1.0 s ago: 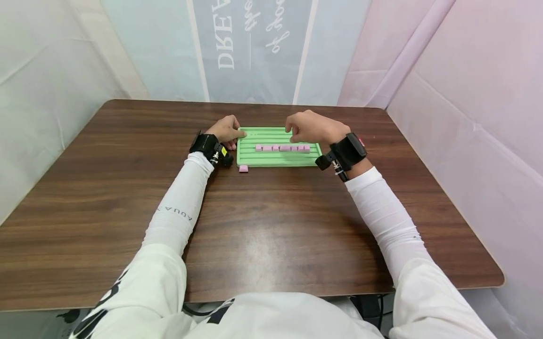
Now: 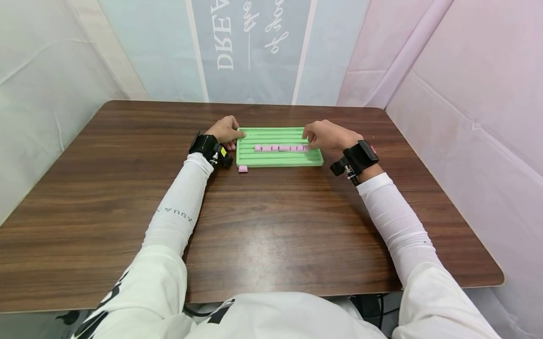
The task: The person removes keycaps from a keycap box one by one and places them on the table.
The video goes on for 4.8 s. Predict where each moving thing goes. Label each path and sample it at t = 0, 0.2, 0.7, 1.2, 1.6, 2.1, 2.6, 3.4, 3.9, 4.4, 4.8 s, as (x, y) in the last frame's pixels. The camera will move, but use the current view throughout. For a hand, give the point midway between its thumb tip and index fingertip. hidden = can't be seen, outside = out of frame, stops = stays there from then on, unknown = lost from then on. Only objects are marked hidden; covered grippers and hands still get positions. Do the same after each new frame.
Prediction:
pink keycap: (305, 148) (305, 148) (305, 149) (305, 149) (306, 148) (305, 148) (305, 148) (308, 142) (306, 139) (298, 142) (288, 143)
right hand: (309, 143) (309, 145) (307, 148) (307, 148) (307, 149) (308, 149) (308, 148) (310, 143) (309, 140) (300, 144) (289, 146)

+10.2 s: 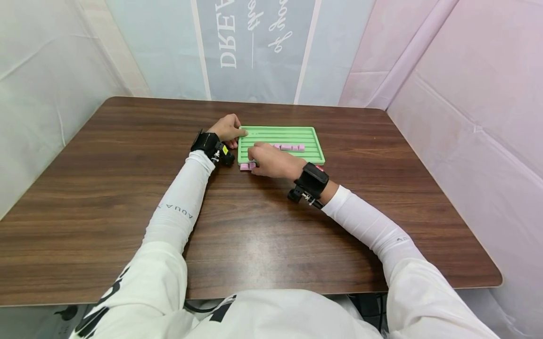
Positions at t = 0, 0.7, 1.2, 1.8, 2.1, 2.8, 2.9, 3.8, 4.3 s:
right hand: (254, 167) (262, 161) (272, 157) (289, 146) (296, 140) (306, 133) (307, 134) (304, 141) (305, 148)

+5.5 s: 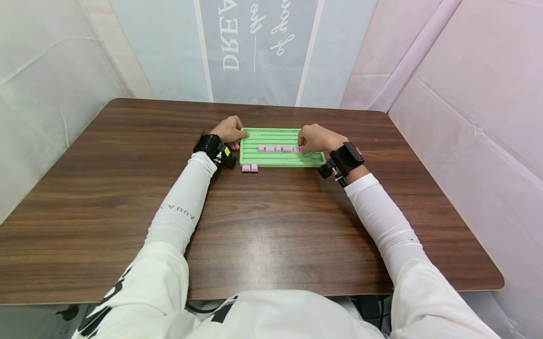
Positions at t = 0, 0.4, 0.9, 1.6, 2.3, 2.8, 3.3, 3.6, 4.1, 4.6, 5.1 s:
pink keycap: (301, 149) (301, 149) (301, 148) (302, 148) (304, 146) (305, 145) (302, 147) (299, 147) (294, 148) (283, 151) (273, 153)
right hand: (304, 149) (303, 149) (304, 150) (305, 149) (307, 146) (309, 147) (310, 150) (308, 148) (299, 152) (284, 153) (274, 154)

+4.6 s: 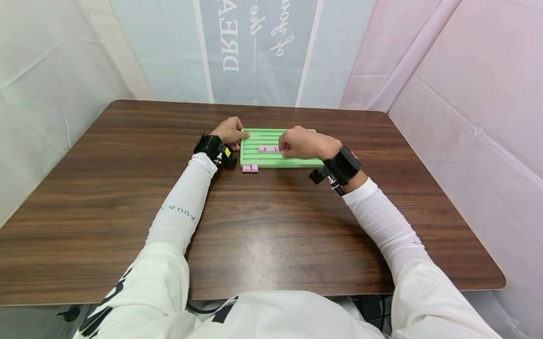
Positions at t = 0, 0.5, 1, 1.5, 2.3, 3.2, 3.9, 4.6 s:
pink keycap: (283, 152) (273, 153) (265, 160) (262, 166) stops
right hand: (284, 154) (274, 154) (264, 161) (264, 166) stops

